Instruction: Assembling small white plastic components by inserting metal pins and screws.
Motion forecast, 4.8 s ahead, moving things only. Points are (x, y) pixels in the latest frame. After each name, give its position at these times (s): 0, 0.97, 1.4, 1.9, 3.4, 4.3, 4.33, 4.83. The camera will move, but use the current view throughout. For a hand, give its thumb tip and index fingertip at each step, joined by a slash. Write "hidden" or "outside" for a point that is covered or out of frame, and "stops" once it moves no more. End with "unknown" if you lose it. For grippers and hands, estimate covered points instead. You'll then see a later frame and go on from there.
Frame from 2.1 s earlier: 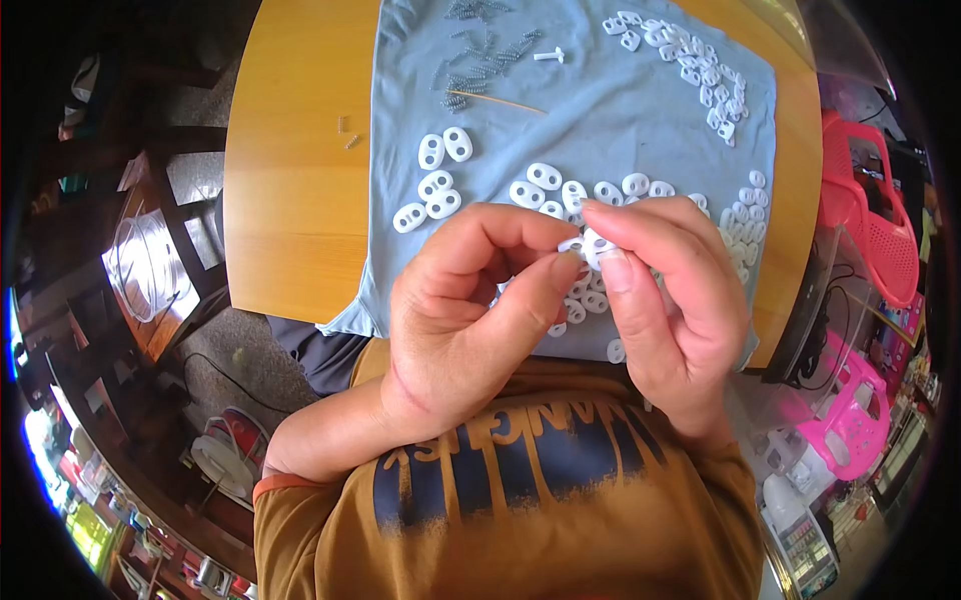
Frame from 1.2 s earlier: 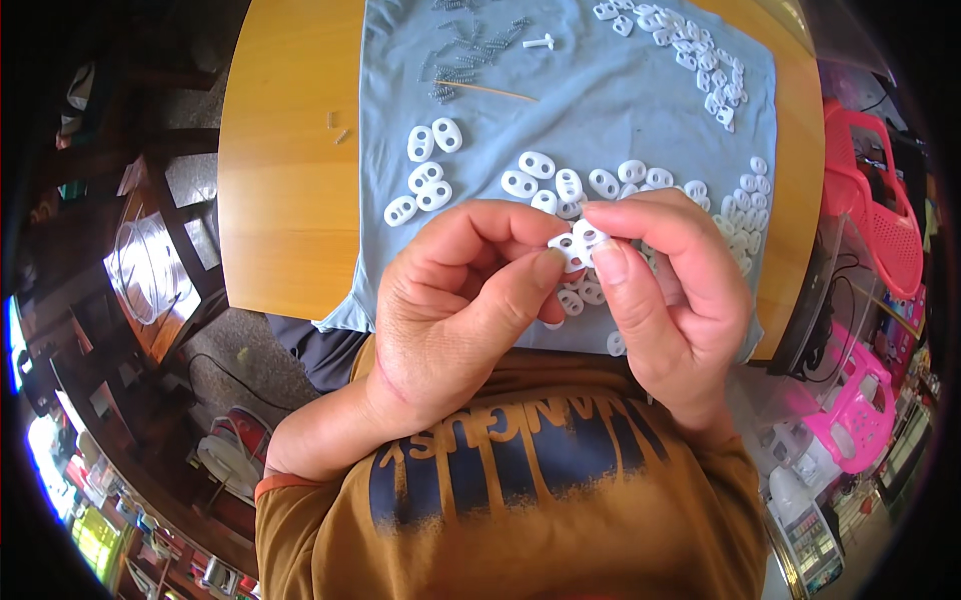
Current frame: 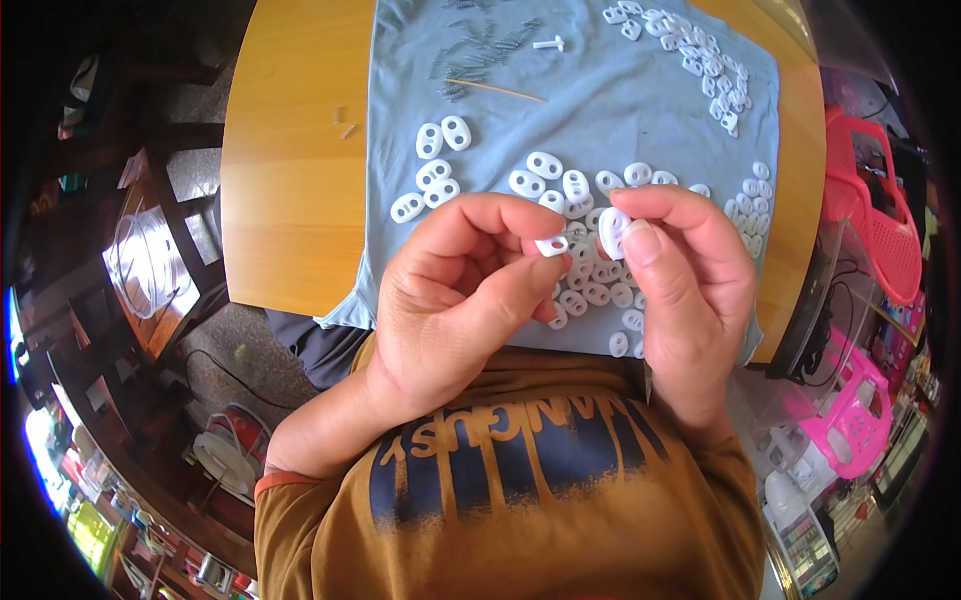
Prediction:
white cord-lock plunger: (553, 246) (557, 246) (565, 244) (570, 250) (602, 305) (603, 329) (602, 330) (590, 303)
white oval cord-lock housing: (614, 232) (598, 238) (588, 241) (591, 236) (612, 292) (610, 317) (608, 318) (597, 292)
left hand: (543, 264)/(549, 226) (540, 244)/(547, 248) (549, 253)/(560, 246) (549, 258)/(560, 235) (582, 326)/(583, 270) (591, 359)/(585, 286) (592, 359)/(584, 288) (573, 323)/(576, 267)
right hand: (637, 236)/(620, 197) (627, 250)/(613, 210) (606, 250)/(597, 220) (612, 244)/(603, 210) (614, 332)/(600, 236) (623, 354)/(598, 266) (624, 354)/(599, 268) (605, 321)/(590, 241)

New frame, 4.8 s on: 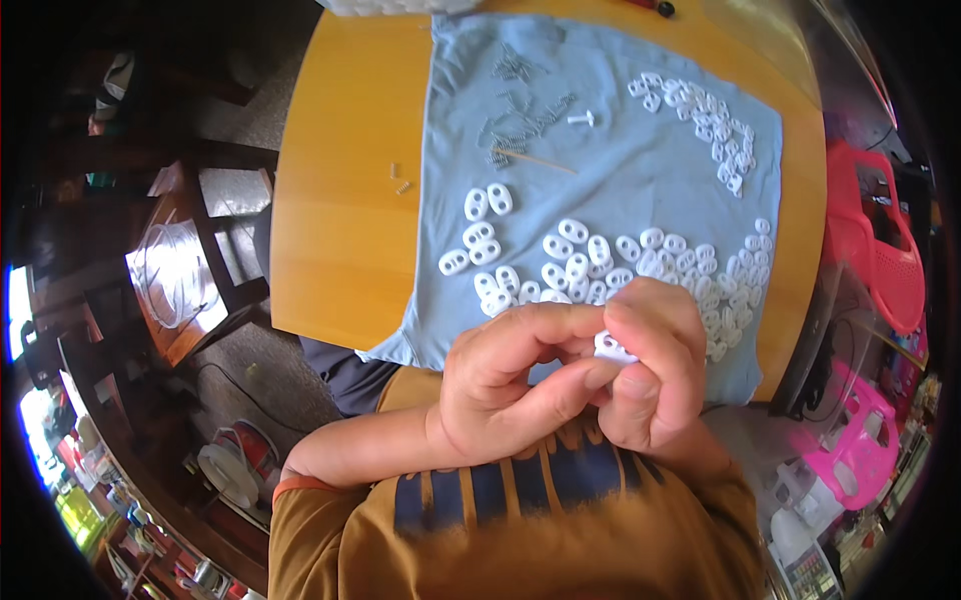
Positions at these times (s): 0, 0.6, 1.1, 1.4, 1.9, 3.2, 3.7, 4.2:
white cord-lock plunger: hidden hidden hidden hidden hidden (373, 271) (373, 269) (351, 264)
small metal spring: (405, 187) (405, 187) (405, 187) (405, 187) (405, 187) (405, 187) (380, 220) (359, 247)
left hand: (595, 367)/(599, 322) outside (639, 127)/(668, 115) (706, 180)/(728, 173) (718, 177)/(728, 176) (364, 275)/(357, 264) (367, 272)/(360, 259) (339, 275)/(349, 246)
right hand: (621, 367)/(613, 307) (643, 351)/(664, 301) (619, 348)/(627, 320) (619, 347)/(627, 319) (618, 358)/(628, 322) (440, 206)/(429, 188) (428, 184)/(432, 175) (419, 239)/(410, 235)

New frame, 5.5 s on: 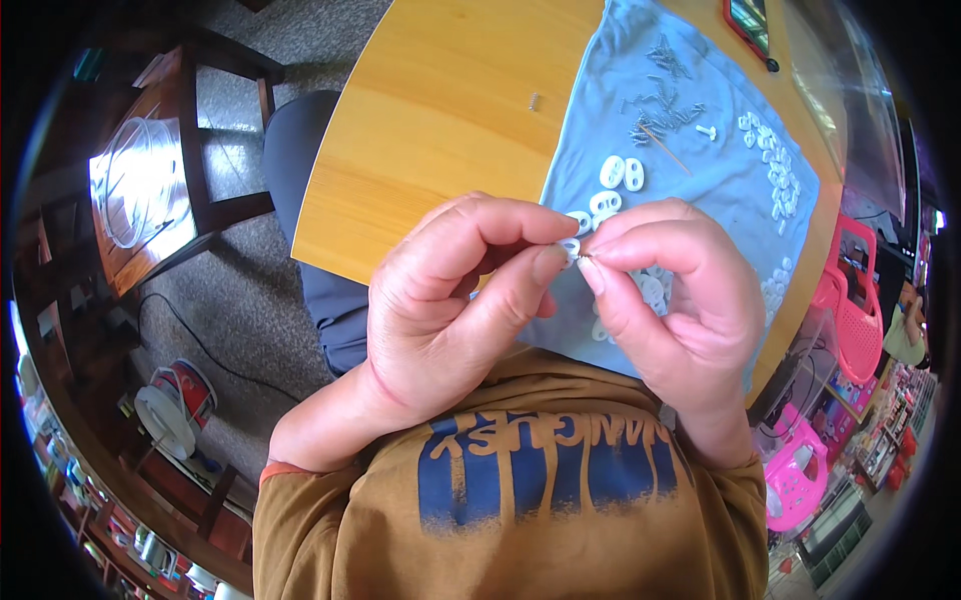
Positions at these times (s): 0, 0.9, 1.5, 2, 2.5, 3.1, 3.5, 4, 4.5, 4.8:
white cord-lock plunger: (569, 249) (590, 259) (494, 216) (507, 222) (507, 219) (601, 254) (604, 257) (596, 245) (609, 257) (611, 258)
small metal spring: (583, 255) (540, 232) (515, 219) (529, 225) (532, 224) (627, 253) (628, 253) (619, 241) (634, 253) (636, 255)
white oval cord-lock housing: (607, 219) (607, 219) (607, 219) (616, 223) (631, 221) (675, 236) (692, 228) (668, 240) (687, 240) (690, 243)
left hand: (552, 262)/(557, 226) (571, 271)/(576, 241) (485, 220)/(482, 190) (493, 229)/(489, 199) (495, 228)/(494, 196) (584, 264)/(589, 239) (585, 256)/(583, 239) (583, 255)/(577, 231) (593, 258)/(593, 237) (596, 257)/(597, 237)
right hand: (595, 264)/(613, 252) (609, 272)/(625, 260) (681, 218)/(686, 196) (618, 243)/(623, 228) (619, 237)/(624, 213) (675, 240)/(639, 216) (686, 234)/(660, 216) (670, 253)/(636, 219) (672, 255)/(643, 215) (676, 248)/(647, 201)

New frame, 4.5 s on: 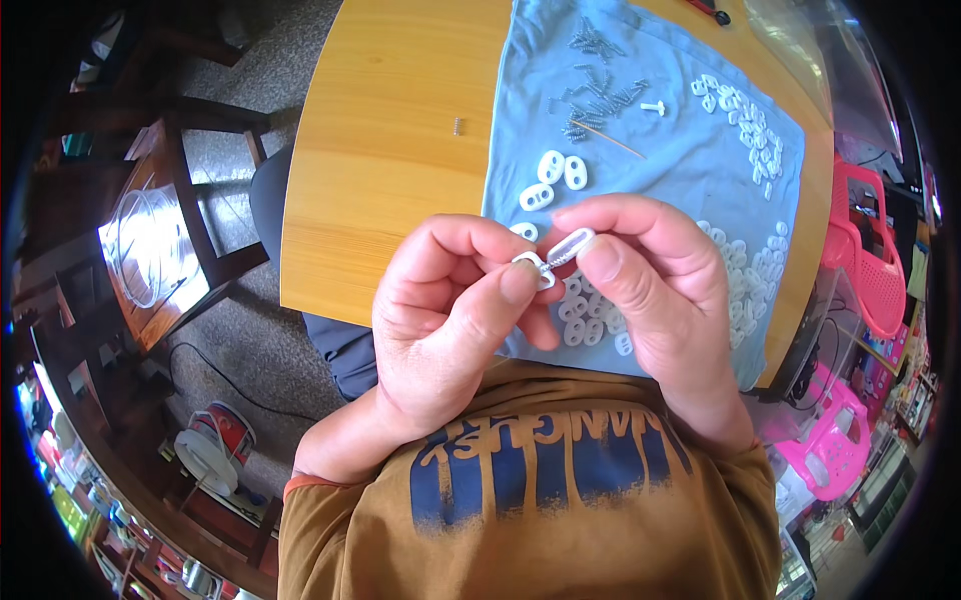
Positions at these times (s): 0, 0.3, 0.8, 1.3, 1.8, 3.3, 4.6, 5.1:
white cord-lock plunger: (533, 270) (539, 269) (548, 272) (552, 275) (544, 275) hidden (563, 295) (568, 310)
white oval cord-lock housing: (569, 247) (579, 250) (566, 260) (568, 259) (572, 255) (566, 269) (571, 274) (574, 298)
left hand: (516, 274)/(513, 253) (523, 271)/(522, 252) (530, 285)/(537, 259) (533, 287)/(545, 247) (533, 291)/(535, 256) (522, 311)/(541, 285) (538, 320)/(546, 241) (544, 340)/(552, 257)
right hand: (595, 256)/(559, 221) (601, 247)/(563, 206) (584, 265)/(555, 225) (583, 261)/(579, 240) (588, 255)/(585, 235) (588, 267)/(575, 244) (565, 319)/(557, 247) (578, 326)/(564, 260)

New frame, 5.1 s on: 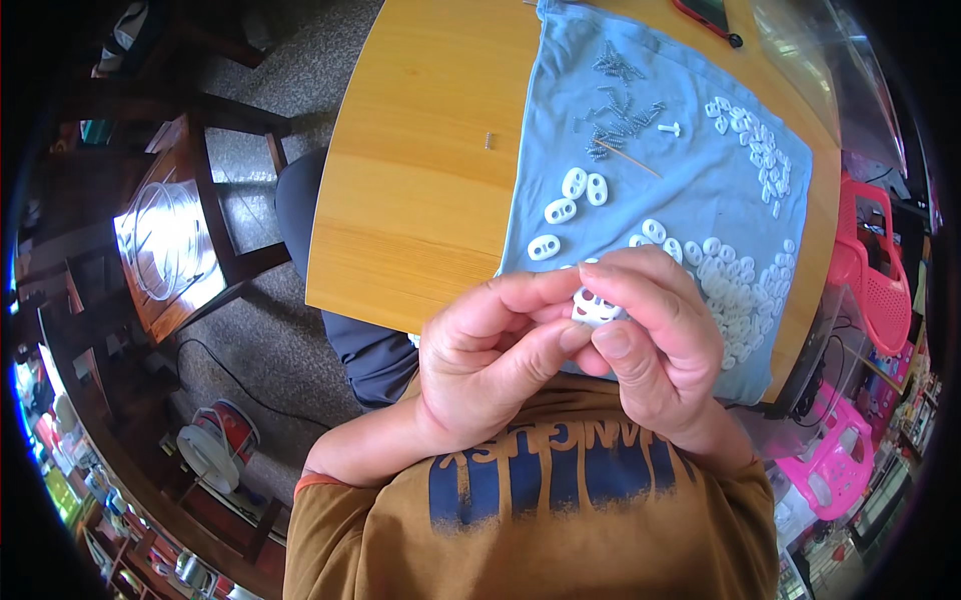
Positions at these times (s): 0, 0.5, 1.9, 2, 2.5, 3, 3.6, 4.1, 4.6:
white cord-lock plunger: (592, 315) (617, 339) (570, 185) outside hidden hidden hidden hidden hidden
white oval cord-lock housing: (598, 303) (625, 321) (579, 171) outside hidden hidden hidden hidden hidden
left hand: (568, 343)/(578, 265) (583, 365)/(604, 292) (543, 210)/(540, 138) outside (463, 103)/(460, 83) (463, 154)/(466, 138) (472, 137)/(469, 132) (628, 296)/(668, 290) (693, 227)/(690, 212)
right hand: (601, 330)/(590, 268) (620, 361)/(615, 277) (637, 341)/(657, 263) (651, 353)/(663, 295) (664, 348)/(666, 319) (649, 349)/(642, 322) (628, 349)/(636, 319) (683, 322)/(658, 304) (712, 389)/(696, 387)

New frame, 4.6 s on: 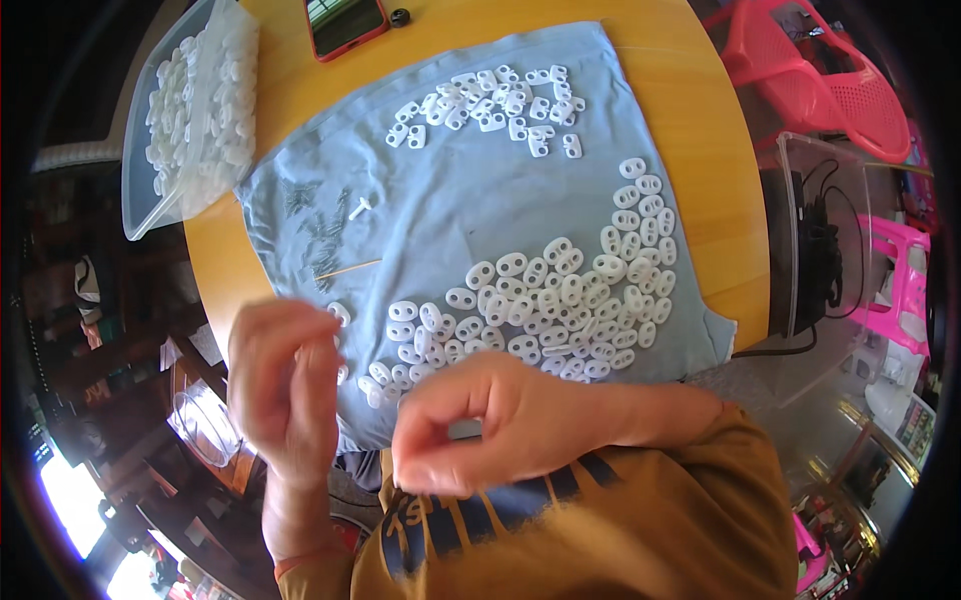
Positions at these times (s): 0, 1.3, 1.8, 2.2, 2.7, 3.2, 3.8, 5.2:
small metal spring: hidden (405, 374) (397, 387) (404, 379) (397, 380) (382, 388) (365, 398) (410, 390)
white cord-lock plunger: hidden (395, 370) (377, 392) (378, 386) (381, 385) (361, 396) (361, 396) (400, 390)
white oval cord-lock housing: hidden (514, 263) (514, 263) (514, 263) (514, 263) (514, 263) (514, 263) (427, 370)
left hand: (338, 348)/(335, 333) (383, 380)/(371, 353) (377, 408)/(363, 384) (380, 404)/(368, 382) (384, 400)/(371, 381) (360, 405)/(351, 393) (353, 402)/(350, 389) (394, 398)/(386, 385)
right hand: (418, 478)/(413, 476) (429, 373)/(413, 367) (407, 385)/(395, 380) (408, 384)/(399, 375) (410, 382)/(404, 372) (383, 403)/(374, 389) (531, 263)/(527, 243) (423, 372)/(406, 351)

